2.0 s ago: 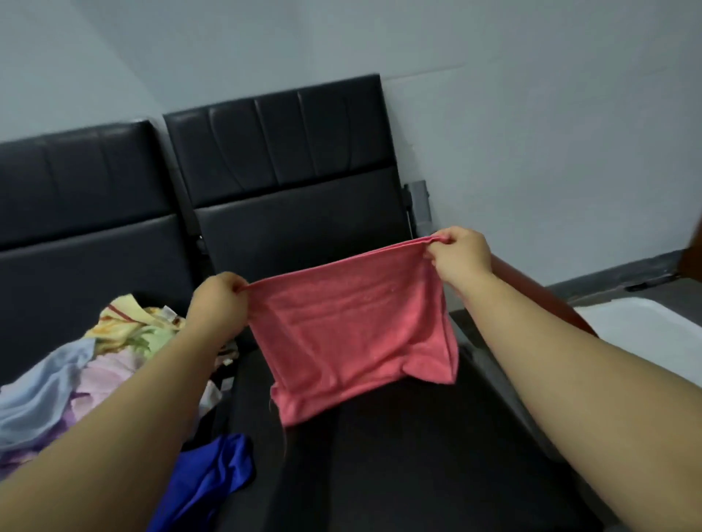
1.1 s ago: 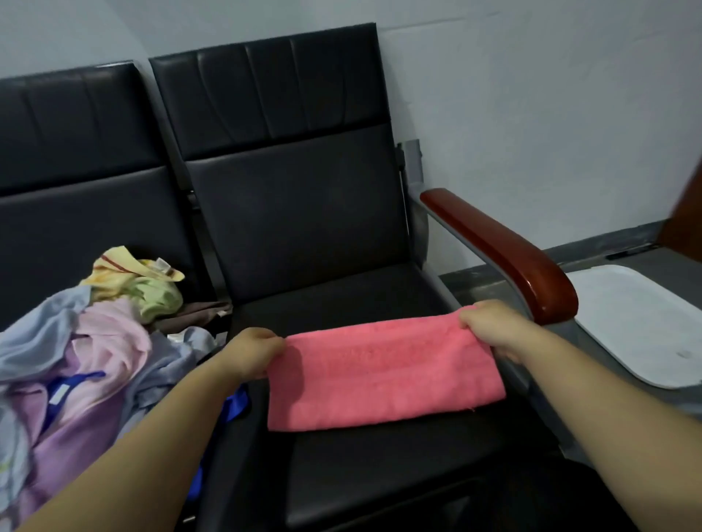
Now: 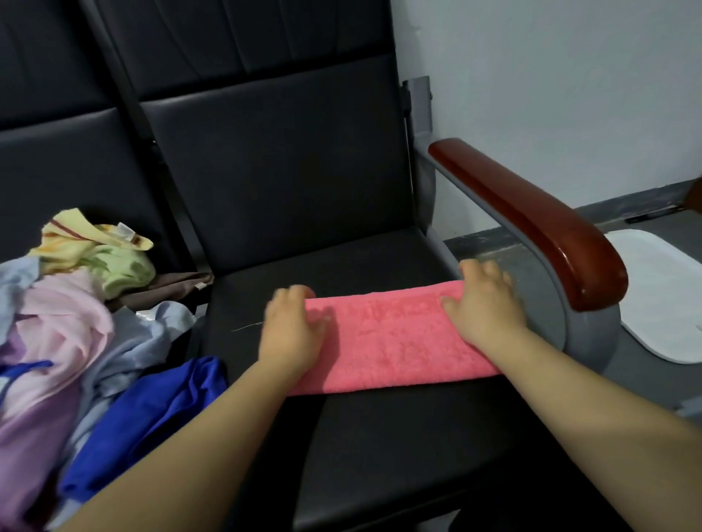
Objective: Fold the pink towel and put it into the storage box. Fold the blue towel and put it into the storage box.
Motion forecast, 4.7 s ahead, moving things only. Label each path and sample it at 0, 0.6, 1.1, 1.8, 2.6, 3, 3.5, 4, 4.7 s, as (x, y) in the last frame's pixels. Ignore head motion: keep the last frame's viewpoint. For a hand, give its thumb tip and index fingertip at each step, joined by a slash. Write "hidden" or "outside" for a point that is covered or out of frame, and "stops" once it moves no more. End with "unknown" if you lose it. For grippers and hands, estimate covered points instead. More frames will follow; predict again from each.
pink towel: (389, 338) (370, 339) (355, 332) (364, 402) (373, 386) (472, 315) outside outside hidden
left hand: (325, 310)/(312, 295) (337, 344)/(337, 321) (360, 400)/(364, 383) (301, 361)/(300, 367) (327, 356)/(326, 356) (417, 278)/(414, 265) outside (636, 442)/(638, 421) (173, 393)/(180, 377)
right hand: (445, 295)/(460, 271) (412, 376)/(415, 377) (415, 411)/(402, 378) (390, 344)/(383, 351) (395, 365)/(410, 357) (504, 275)/(508, 254) outside (686, 485)/(696, 479) (251, 399)/(254, 358)

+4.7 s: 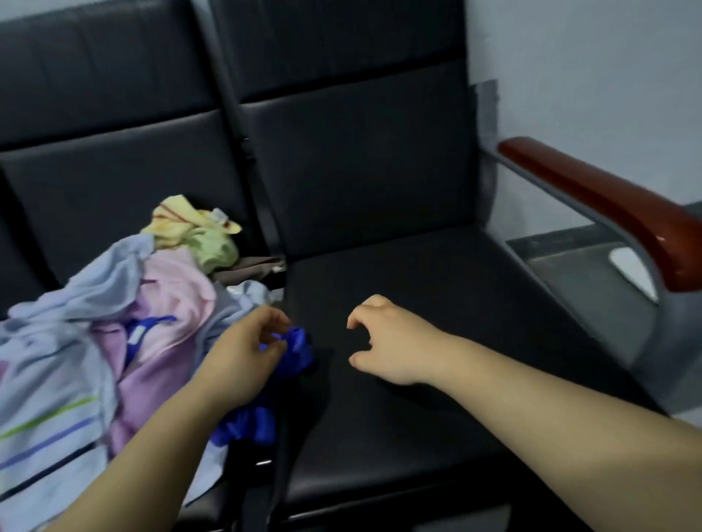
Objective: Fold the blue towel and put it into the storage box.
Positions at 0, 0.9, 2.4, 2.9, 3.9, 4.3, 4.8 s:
royal blue towel: (263, 395) (365, 338) (365, 349) (364, 347) (345, 342) (349, 341) (356, 221)
left hand: (278, 349)/(287, 334) (357, 364)/(347, 338) (346, 314)/(351, 325) (355, 340)/(347, 332) (276, 365)/(272, 360) (261, 321)/(264, 317) (264, 260)/(272, 255)
right hand: (349, 358)/(346, 324) (436, 310)/(429, 292) (363, 316)/(351, 320) (367, 298)/(367, 304) (413, 274)/(411, 274) (401, 267)/(395, 265) (457, 216)/(456, 222)

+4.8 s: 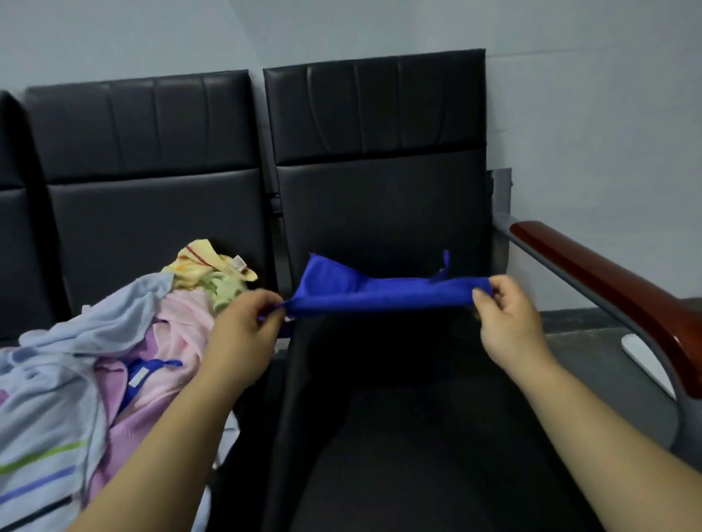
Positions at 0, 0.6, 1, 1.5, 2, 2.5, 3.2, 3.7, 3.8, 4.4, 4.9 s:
royal blue towel: (378, 292) (391, 430) (400, 410) (406, 407) (421, 406) (404, 405) (396, 385) (393, 432) (392, 443) (391, 416) (388, 417)
left hand: (282, 315)/(290, 311) (284, 403)/(277, 399) (302, 357)/(304, 362) (318, 350)/(312, 349) (358, 372)/(346, 355) (383, 388)/(372, 374) (377, 438)/(377, 429) (336, 435)/(330, 426) (333, 428)/(333, 422) (343, 363)/(337, 375) (341, 390)/(333, 397)
right hand: (474, 294)/(473, 299) (489, 392)/(488, 395) (496, 361)/(502, 376) (500, 366)/(510, 365) (482, 376)/(508, 346) (455, 426)/(449, 429) (414, 448)/(428, 440) (431, 440)/(416, 427) (428, 424)/(413, 406) (420, 370)/(426, 382) (410, 400)/(428, 397)

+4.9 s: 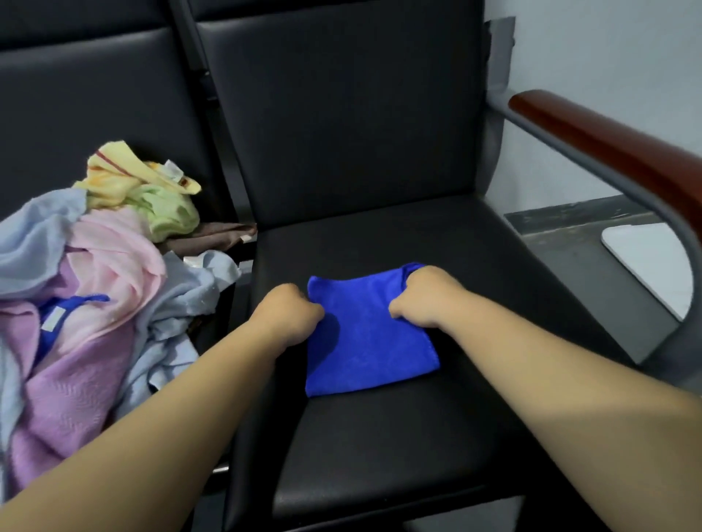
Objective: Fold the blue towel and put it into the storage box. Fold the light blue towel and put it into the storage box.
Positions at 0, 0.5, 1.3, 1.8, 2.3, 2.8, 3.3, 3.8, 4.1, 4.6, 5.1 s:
royal blue towel: (367, 332) (402, 235) outside outside hidden hidden hidden hidden hidden hidden hidden
light blue striped towel: (27, 250) (27, 250) (27, 250) (27, 250) (27, 250) (27, 250) outside outside outside (7, 286) (327, 240)
left hand: (314, 308)/(306, 316) (329, 208)/(326, 215) outside outside (453, 285)/(447, 247) outside outside outside outside (63, 314)/(75, 304) (298, 253)/(276, 233)
right hand: (392, 312)/(411, 307) (452, 211)/(442, 192) outside outside (519, 296)/(515, 263) (119, 265)/(115, 252) (5, 278)/(23, 282) outside outside/(16, 282) (9, 153)/(46, 176) (345, 153)/(362, 162)

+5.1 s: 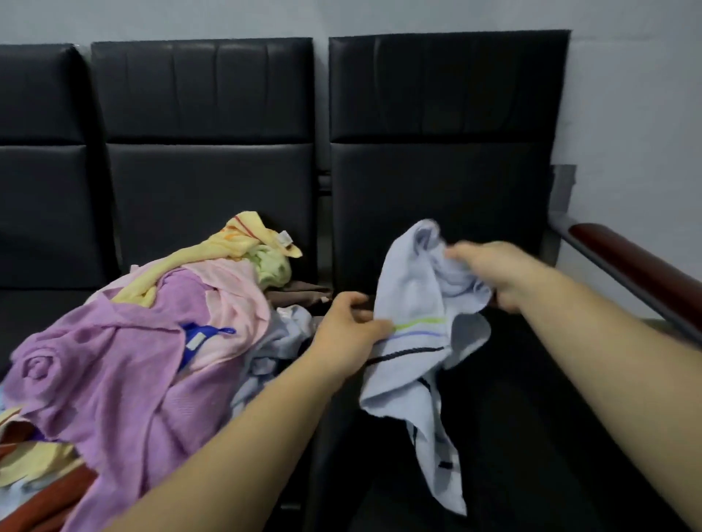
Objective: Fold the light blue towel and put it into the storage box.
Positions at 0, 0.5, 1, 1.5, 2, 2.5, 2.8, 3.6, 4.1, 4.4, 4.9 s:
light blue striped towel: (422, 324) (444, 352) (434, 349) (435, 348) (438, 359) (431, 362) (429, 363) (428, 371) (427, 373) (428, 375) (433, 378)
left hand: (396, 329)/(374, 307) (416, 405)/(409, 403) (347, 370)/(339, 350) (401, 394)/(387, 394) (393, 367)/(378, 363) (398, 380)/(388, 359) (378, 333)/(380, 327) (385, 389)/(383, 367) (376, 390)/(380, 374) (394, 356)/(407, 338) (396, 367)/(398, 345)
right hand: (440, 258)/(448, 264) (446, 426)/(439, 384) (450, 377)/(453, 381) (445, 359)/(440, 366) (441, 376)/(452, 388) (447, 381)/(449, 390) (444, 392)/(449, 378) (456, 361)/(455, 366) (458, 367)/(455, 371) (459, 397)/(461, 393) (455, 379)/(463, 385)

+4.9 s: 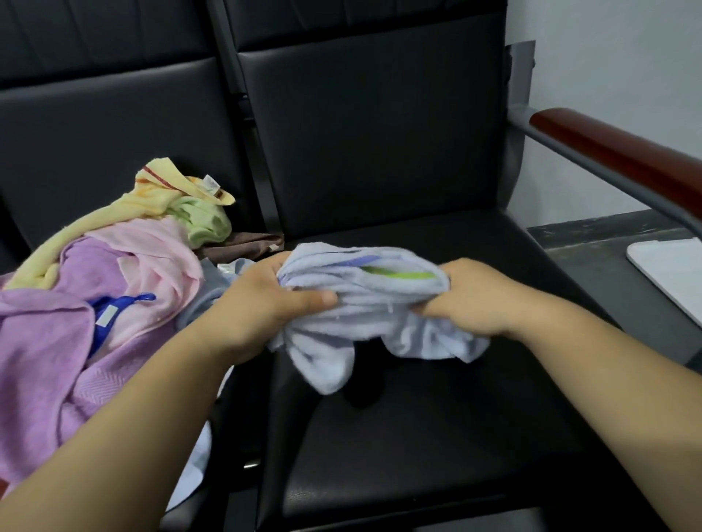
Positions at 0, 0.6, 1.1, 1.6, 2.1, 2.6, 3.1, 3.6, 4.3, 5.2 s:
light blue striped towel: (371, 305) (393, 289) (384, 294) (351, 167) (372, 299) (373, 340) (380, 389) stops
left hand: (337, 302)/(339, 277) (321, 316)/(314, 308) (313, 306)/(303, 288) (226, 130)/(227, 119) (315, 354)/(300, 342) (332, 326)/(303, 353) (308, 343)/(285, 351) (321, 347)/(308, 350) (317, 323)/(295, 332) (289, 317)/(284, 330)
right hand: (410, 304)/(419, 309) (414, 279)/(401, 260) (432, 287)/(420, 268) (431, 129)/(430, 123) (437, 337)/(434, 324) (423, 333)/(454, 334) (419, 309)/(426, 306) (415, 293)/(426, 287) (441, 331)/(443, 321) (445, 276)/(450, 281)

